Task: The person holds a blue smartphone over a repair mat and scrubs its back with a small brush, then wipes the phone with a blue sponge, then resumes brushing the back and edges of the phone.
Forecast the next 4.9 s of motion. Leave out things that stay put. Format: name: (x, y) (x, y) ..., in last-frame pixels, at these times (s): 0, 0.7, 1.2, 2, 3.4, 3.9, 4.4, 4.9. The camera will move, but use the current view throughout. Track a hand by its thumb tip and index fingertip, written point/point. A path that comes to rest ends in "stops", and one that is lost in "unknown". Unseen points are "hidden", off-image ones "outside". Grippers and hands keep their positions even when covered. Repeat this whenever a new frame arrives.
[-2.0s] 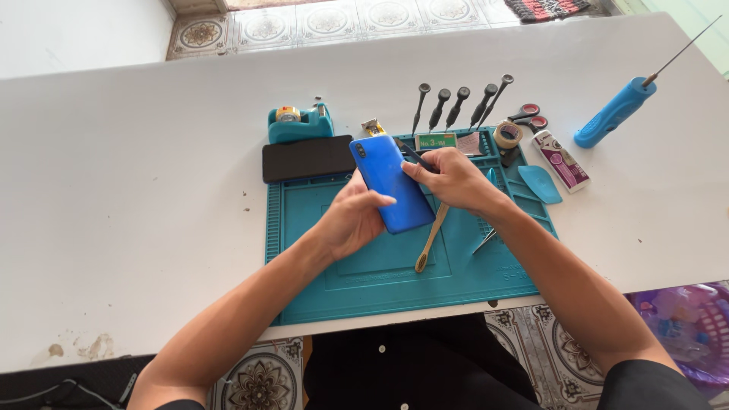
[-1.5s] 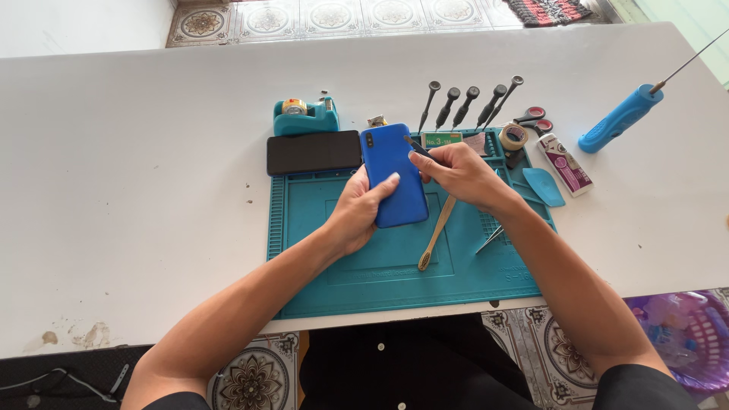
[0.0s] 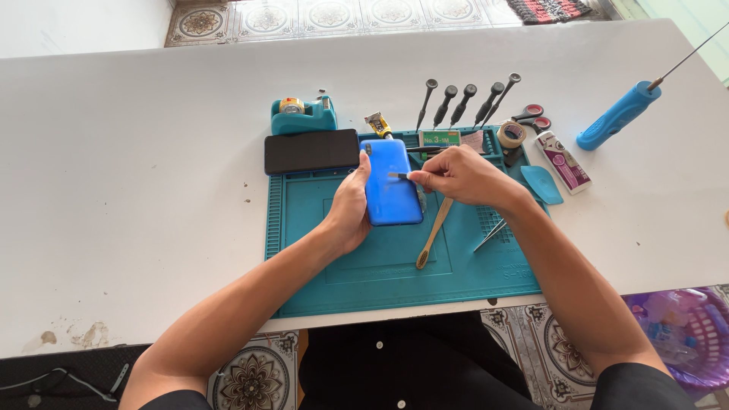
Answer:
blue smartphone: (392, 182) (391, 173) (391, 181) (388, 186) (389, 185) (378, 171) (409, 192) (397, 187)
thin dark metal-tipped tool: (411, 177) (414, 149) (405, 158) (404, 198) (398, 176) hidden hidden hidden
left hand: (361, 155)/(389, 165) (378, 155)/(401, 154) (361, 154)/(411, 169) (352, 163)/(401, 172) (357, 161)/(409, 175) (374, 160)/(388, 159) (416, 204)/(417, 180) (403, 189)/(408, 183)
right hand: (409, 177)/(437, 193) (424, 152)/(431, 169) (415, 164)/(422, 176) (413, 197)/(418, 206) (404, 175)/(422, 196) (474, 126)/(473, 153) (438, 140)/(438, 151) (420, 192)/(415, 186)

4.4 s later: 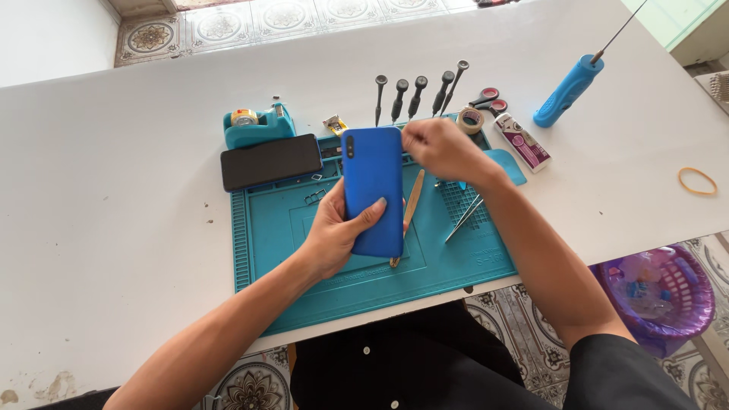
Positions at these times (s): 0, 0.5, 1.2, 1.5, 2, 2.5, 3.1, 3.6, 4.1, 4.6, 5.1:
blue smartphone: (374, 191) (363, 187) (381, 209) (352, 184) (356, 183) (343, 168) (351, 163) (353, 167) (354, 175) stops
wooden toothbrush: (410, 214) (410, 214) (410, 214) (406, 221) (396, 210) (402, 167) (384, 180) (384, 169) (384, 185) (381, 188) (383, 179)
left hand: (381, 203)/(381, 178) (368, 189)/(374, 181) (383, 198)/(395, 193) (322, 164)/(362, 164) (311, 158)/(360, 158) (307, 142)/(352, 137) (344, 151)/(359, 141) (342, 151)/(374, 159) (340, 154)/(379, 166) stops
right hand: (399, 135)/(400, 145) (387, 189)/(382, 183) (392, 185)/(391, 183) (408, 209)/(411, 182) (405, 221)/(397, 211) (409, 159)/(407, 157) (382, 184)/(390, 181) (381, 174)/(397, 164) (383, 192)/(393, 182) (382, 197)/(386, 187) (381, 185)/(392, 177)

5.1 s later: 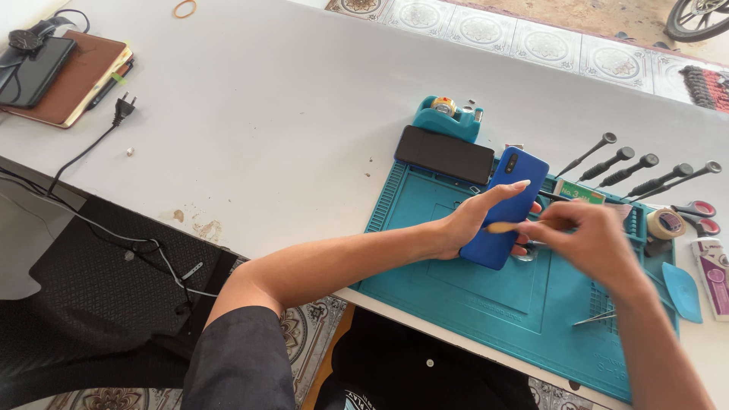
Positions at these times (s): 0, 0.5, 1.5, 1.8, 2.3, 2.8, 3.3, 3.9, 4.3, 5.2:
blue smartphone: (505, 207) (501, 206) (508, 214) (513, 216) (510, 216) (513, 225) stops
wooden toothbrush: (539, 227) (547, 221) (565, 212) (540, 234) (561, 222) (570, 220) (565, 220) (537, 237) stops
left hand: (520, 185)/(537, 211) (522, 188)/(532, 206) (531, 197)/(540, 222) (536, 203)/(544, 224) (531, 191)/(543, 226) (527, 190)/(545, 231) (524, 185)/(542, 232) stops
right hand: (525, 230)/(538, 229) (532, 222)/(544, 233) (551, 215)/(570, 210) (528, 241)/(546, 233) (547, 221)/(558, 235) (573, 194)/(577, 241) (581, 202)/(586, 236) (555, 220)/(556, 236) (553, 223)/(553, 237) (552, 220)/(552, 229)

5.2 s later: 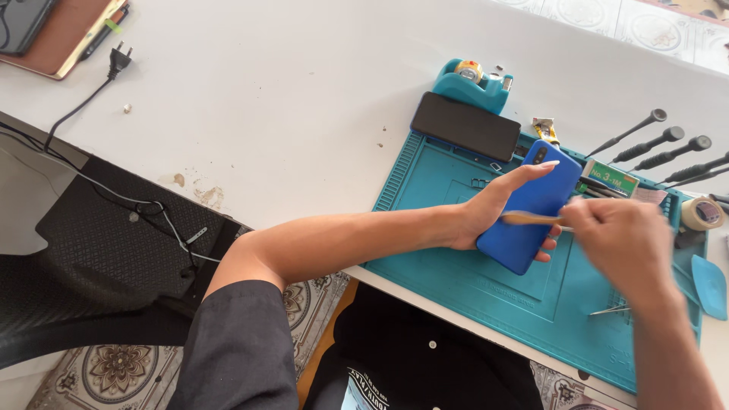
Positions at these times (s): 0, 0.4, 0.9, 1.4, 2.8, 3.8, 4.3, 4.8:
blue smartphone: (530, 207) (532, 209) (531, 207) (530, 207) (514, 203) (495, 157) stops
wooden toothbrush: (557, 220) (577, 212) (561, 213) (551, 211) (672, 207) (642, 209) (645, 228) (674, 229)
left hand: (546, 164)/(565, 211) (547, 165)/(565, 214) (544, 159)/(565, 213) (526, 144)/(566, 208) (494, 145)/(553, 202) (458, 105)/(527, 146) (457, 111)/(531, 146) (459, 113)/(530, 141)
right hand: (576, 203)/(574, 213) (603, 194)/(598, 217) (586, 201)/(588, 225) (572, 195)/(574, 219) (598, 192)/(597, 206) (563, 214)/(578, 214) (543, 245)/(548, 223) (568, 227)/(567, 209)

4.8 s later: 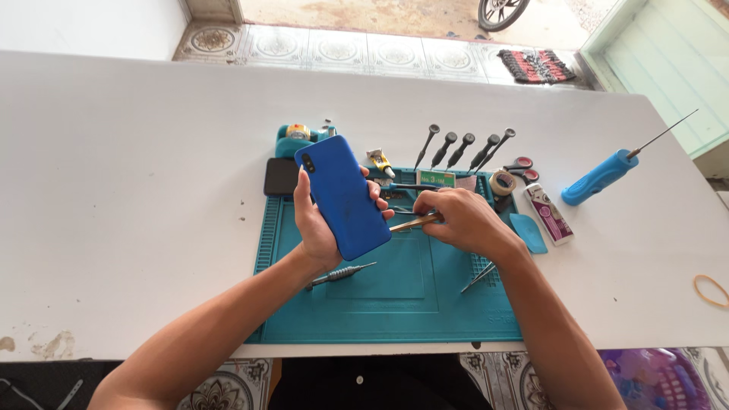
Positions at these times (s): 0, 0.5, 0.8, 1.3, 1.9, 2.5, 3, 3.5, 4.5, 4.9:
blue smartphone: (343, 197) (335, 195) (343, 199) (355, 207) (358, 208) (360, 207) (368, 212) (375, 225) (375, 228) (378, 236)
light blue flat pry card: (529, 233) (529, 233) (529, 233) (529, 232) (532, 219) (434, 194) (377, 240) (386, 225) (384, 228) (400, 215)
left hand: (298, 170)/(365, 173) (293, 166)/(352, 173) (304, 167)/(360, 180) (328, 171)/(376, 191) (336, 170)/(379, 190) (327, 168)/(383, 187) (337, 177)/(389, 198) (356, 188)/(393, 228) (354, 192)/(388, 238) (353, 198)/(391, 244)
right hand: (425, 228)/(419, 214) (433, 214)/(433, 196) (411, 246)/(404, 201) (526, 224)/(538, 205) (516, 217)/(522, 198) (425, 194)/(421, 183) (375, 250)/(364, 241) (386, 229)/(384, 218) (377, 238)/(382, 233) (392, 222)/(397, 217)

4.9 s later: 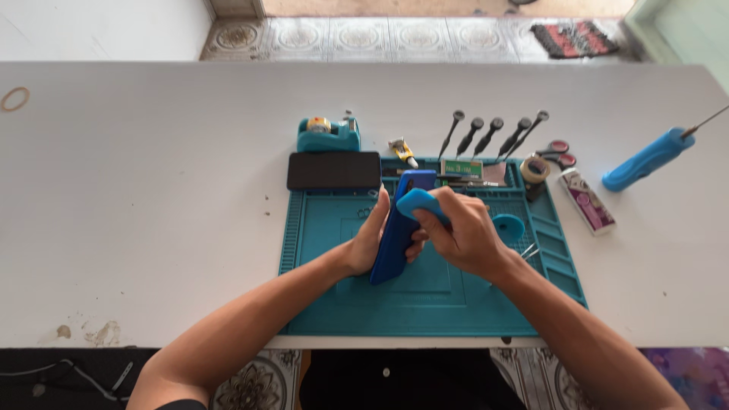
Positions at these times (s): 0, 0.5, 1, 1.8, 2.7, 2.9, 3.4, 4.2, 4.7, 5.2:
light blue flat pry card: (424, 207) (429, 204) (422, 207) (424, 208) (418, 216) (425, 204) (403, 226) (448, 186) (448, 177) (445, 177)
left hand: (375, 190)/(416, 236) (384, 190)/(413, 241) (388, 190)/(417, 241) (377, 182)/(420, 250) (379, 182)/(427, 244) (381, 181)/(425, 248) (378, 182)/(429, 239) (376, 180)/(436, 240) stops
right hand: (415, 214)/(420, 209) (421, 212)/(425, 208) (411, 216)/(419, 215) (414, 211)/(425, 215) (409, 218)/(423, 221) (414, 213)/(423, 211) (404, 261)/(406, 215) (449, 174)/(447, 198) (456, 176)/(443, 177) (444, 188)/(447, 153)

